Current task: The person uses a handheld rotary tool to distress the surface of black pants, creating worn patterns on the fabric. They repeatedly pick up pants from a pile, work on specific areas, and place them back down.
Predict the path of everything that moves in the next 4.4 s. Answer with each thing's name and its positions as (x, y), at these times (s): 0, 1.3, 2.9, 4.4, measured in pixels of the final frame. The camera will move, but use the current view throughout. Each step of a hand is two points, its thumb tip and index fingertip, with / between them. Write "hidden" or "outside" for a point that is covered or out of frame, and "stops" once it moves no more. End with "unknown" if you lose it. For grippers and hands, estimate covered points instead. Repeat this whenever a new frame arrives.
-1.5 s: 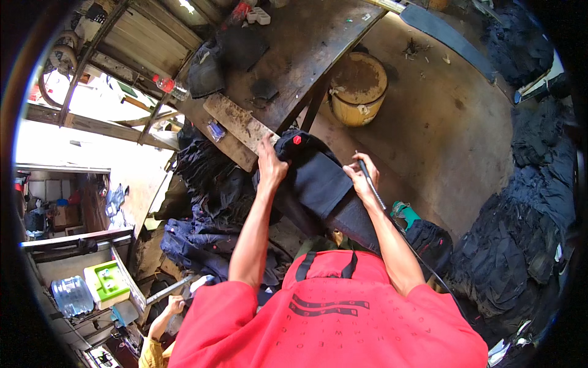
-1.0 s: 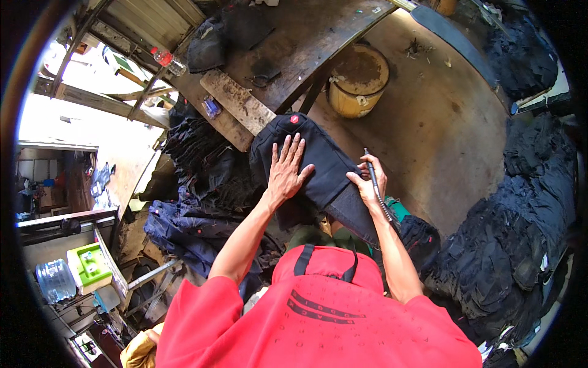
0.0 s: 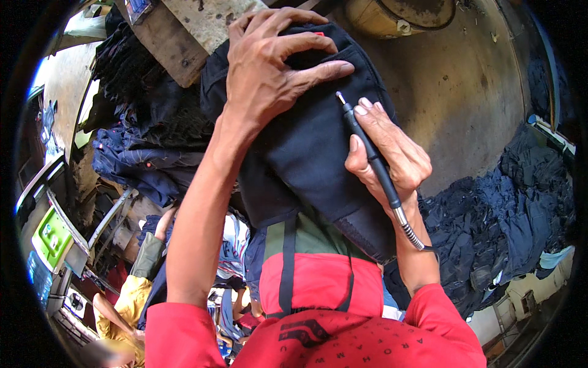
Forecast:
black handheld rotary tool: (371, 154) (379, 155) (385, 166) (372, 172)
right hand: (364, 132)/(363, 110) (364, 129)/(366, 109) (378, 149)/(380, 124) (364, 151)/(363, 127)

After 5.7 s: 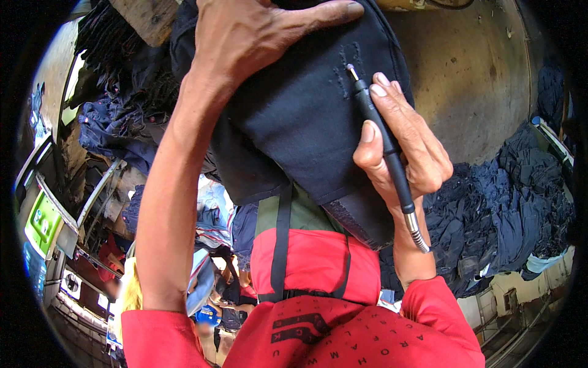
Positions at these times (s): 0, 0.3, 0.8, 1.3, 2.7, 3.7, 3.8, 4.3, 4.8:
black handheld rotary tool: (385, 143) (388, 142) (388, 151) (389, 165) (326, 203) (335, 207) (337, 208) (339, 219) (426, 235)
black short pants with red tag: (294, 97) (295, 99) (296, 99) (298, 101) (303, 97) (304, 101) (304, 102) (305, 103) (298, 107)
left hand: (346, 14)/outside (343, 13)/outside (344, 12)/outside (342, 12)/outside outside outside outside outside outside
right hand: (374, 115)/(380, 85) (374, 113)/(382, 84) (378, 125)/(384, 99) (379, 143)/(384, 113) (317, 178)/(319, 160) (330, 186)/(331, 168) (329, 185)/(330, 166) (333, 197)/(332, 178) (441, 221)/(442, 187)

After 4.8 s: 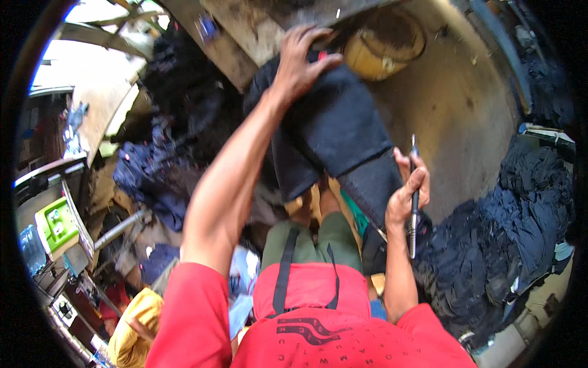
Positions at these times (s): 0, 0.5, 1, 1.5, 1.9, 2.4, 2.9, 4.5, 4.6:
black handheld rotary tool: (414, 189) (399, 157) (407, 160) (371, 212) (366, 211) (369, 209) (374, 206) stops
black short pants with red tag: (320, 120) (314, 118) (318, 126) (323, 136) stops
left hand: (334, 62)/(325, 41) (334, 166)/(324, 170) (339, 181)/(330, 183) (339, 184)/(331, 182) (337, 184)/(331, 180) (337, 185)/(331, 179) (337, 186)/(330, 177) (331, 186)/(325, 176) (330, 185)/(325, 175)
right hand: (416, 168)/(411, 154) (381, 142)/(393, 132) (389, 144)/(396, 137) (363, 196)/(363, 185) (358, 199)/(357, 189) (362, 197)/(361, 184) stops

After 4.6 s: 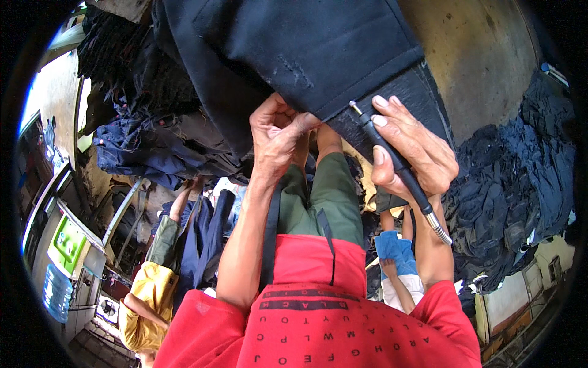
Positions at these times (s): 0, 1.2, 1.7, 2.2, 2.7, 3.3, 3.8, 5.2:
black handheld rotary tool: (394, 158) (425, 139) (425, 140) (414, 147) (397, 154) (391, 162) (381, 166) (414, 146)
right hand: (382, 139)/(379, 117) (415, 112)/(419, 88) (415, 113)/(420, 88) (405, 123)/(407, 98) (388, 133)/(386, 108) (383, 139)/(380, 114) (368, 143)/(365, 118) (407, 121)/(410, 98)

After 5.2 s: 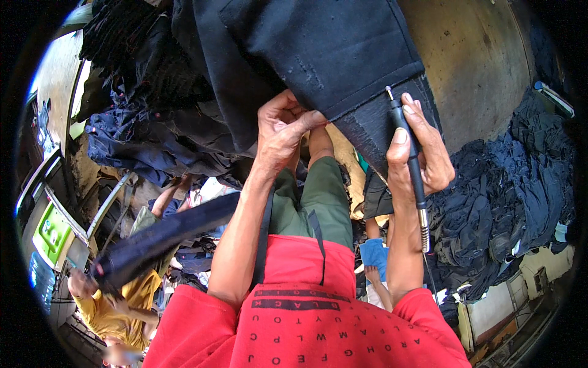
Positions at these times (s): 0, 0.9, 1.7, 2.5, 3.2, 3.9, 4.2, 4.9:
black handheld rotary tool: (410, 152) (420, 79) (452, 165) (429, 183) (407, 135) (401, 109) (367, 113) (359, 106)
black short pants with red tag: (299, 46) (298, 20) (375, 90) (376, 73) (361, 51) (339, 46) (328, 35) (325, 36)
left hand: (322, 117)/(317, 101) outside (296, 57)/(266, 15) outside (320, 68)/(285, 32) (314, 80)/(287, 18) (309, 78)/(295, 13) (300, 72)/(297, 14)
right hand: (404, 128)/(408, 107) (396, 52)/(411, 46) (444, 147)/(454, 143) (414, 171)/(437, 148) (384, 132)/(403, 115) (376, 89)/(390, 56) (354, 90)/(347, 59) (345, 88)/(340, 58)

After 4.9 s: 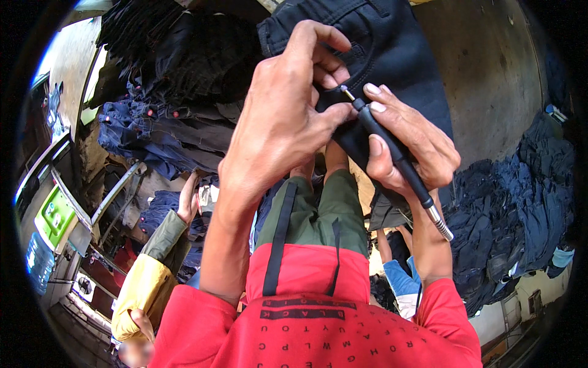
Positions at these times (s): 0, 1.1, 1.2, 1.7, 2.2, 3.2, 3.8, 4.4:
black handheld rotary tool: (390, 147) (400, 141) (401, 140) (406, 132) (410, 128) (410, 135) (398, 146) (396, 148)
black short pants with red tag: (366, 72) (371, 76) stops
left hand: (337, 103)/(342, 47) (352, 111)/(325, 33) (353, 113)/(323, 34) (357, 115)/(319, 34) (353, 113)/(320, 38) (359, 116)/(320, 30) (351, 110)/(319, 30) (346, 106)/(321, 30)
right hand: (378, 128)/(379, 100) (389, 120)/(389, 92) (389, 122)/(392, 94) (392, 116)/(398, 86) (394, 110)/(403, 78) (398, 113)/(400, 84) (381, 129)/(383, 99) (381, 128)/(381, 100)

